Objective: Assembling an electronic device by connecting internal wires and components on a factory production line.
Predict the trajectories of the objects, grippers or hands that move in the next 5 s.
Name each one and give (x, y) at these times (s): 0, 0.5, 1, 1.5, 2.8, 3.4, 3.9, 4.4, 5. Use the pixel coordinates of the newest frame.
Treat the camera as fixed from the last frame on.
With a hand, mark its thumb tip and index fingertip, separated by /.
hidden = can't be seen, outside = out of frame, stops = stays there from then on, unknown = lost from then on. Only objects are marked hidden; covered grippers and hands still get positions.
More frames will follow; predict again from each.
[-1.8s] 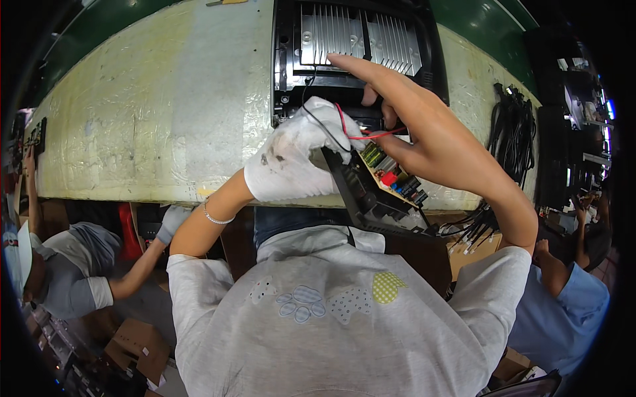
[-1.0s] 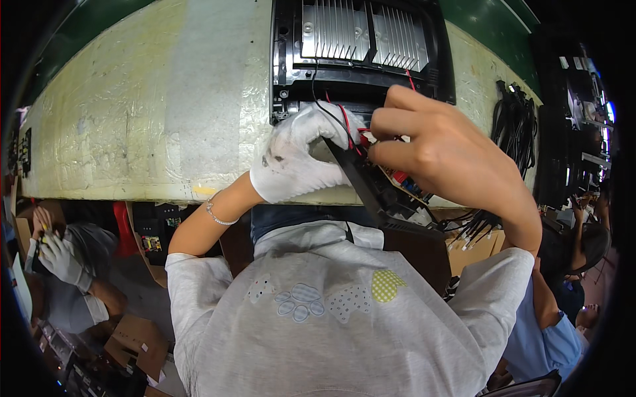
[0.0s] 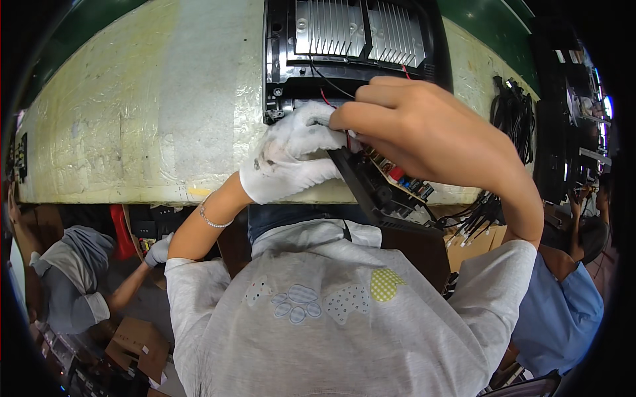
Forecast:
black device chassis with silver heat sink: (358, 55) (358, 55) (358, 55) (358, 55) outside outside stops
black cover panel with circuit board: (386, 194) (384, 188) (388, 191) (404, 204) hidden hidden hidden hidden hidden
left hand: (342, 177)/(348, 149) (343, 173)/(344, 152) (337, 172)/(339, 151) (336, 188)/(338, 167) outside (321, 48)/(303, 15) (322, 42)/(305, 12) (322, 38)/(296, 15) (330, 24)/outside
right hand: (381, 148)/(362, 133) (381, 155)/(375, 147) (380, 143)/(366, 129) (434, 225)/(476, 213) outside unknown

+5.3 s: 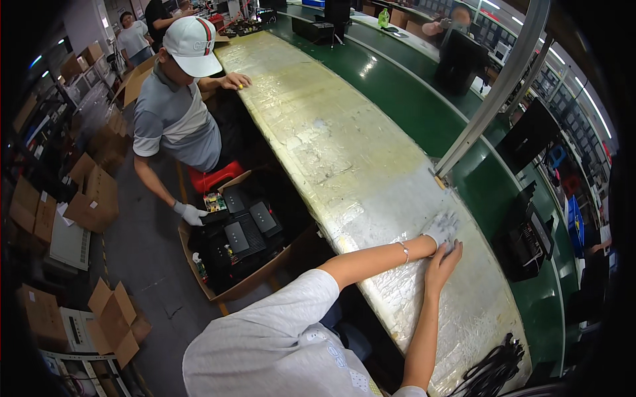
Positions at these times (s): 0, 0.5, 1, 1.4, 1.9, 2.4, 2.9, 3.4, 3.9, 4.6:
left hand: (453, 243)/(457, 221) (453, 262)/(462, 243) (439, 266)/(450, 253) (443, 261)/(455, 249) (444, 263)/(456, 250) (444, 262)/(455, 249) (439, 254)/(453, 241) (437, 252)/(450, 241) stops

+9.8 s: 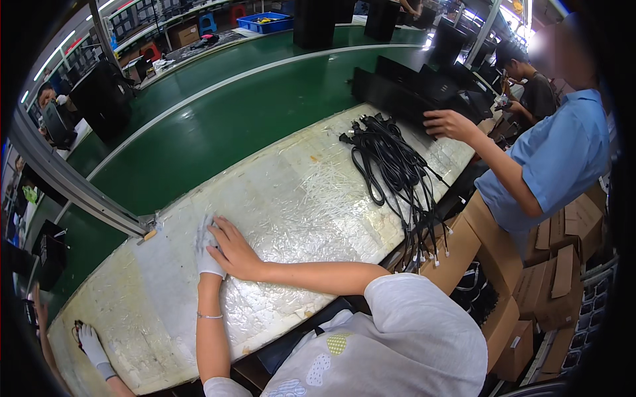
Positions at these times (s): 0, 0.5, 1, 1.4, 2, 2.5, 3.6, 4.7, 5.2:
left hand: (227, 238)/(217, 218) (236, 238)/(223, 216) (243, 230)/(233, 210) (245, 229)/(236, 209) (245, 226)/(232, 206) (245, 225)/(231, 205) (244, 230)/(232, 209) stops
right hand: (210, 249)/(212, 226) (217, 246)/(214, 226) (223, 237)/(218, 219) stops

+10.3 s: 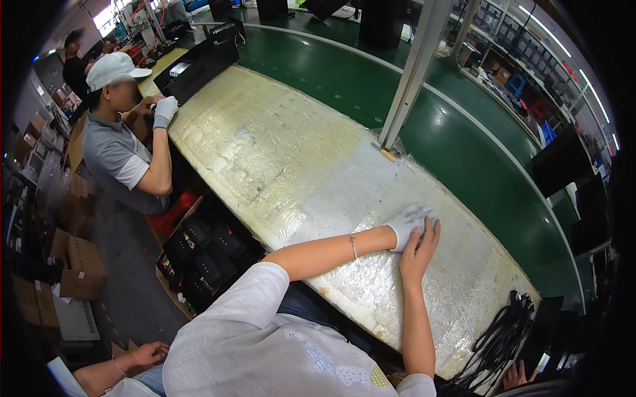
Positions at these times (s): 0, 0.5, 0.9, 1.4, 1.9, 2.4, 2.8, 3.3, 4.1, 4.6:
black device chassis with ribbed top: (197, 64) (197, 64) (197, 64) (197, 64) (197, 64) (197, 64) (197, 64) (197, 64) (206, 102) (227, 131)
second black cover panel with circuit board: hidden hidden hidden hidden hidden hidden hidden hidden (189, 92) (215, 127)

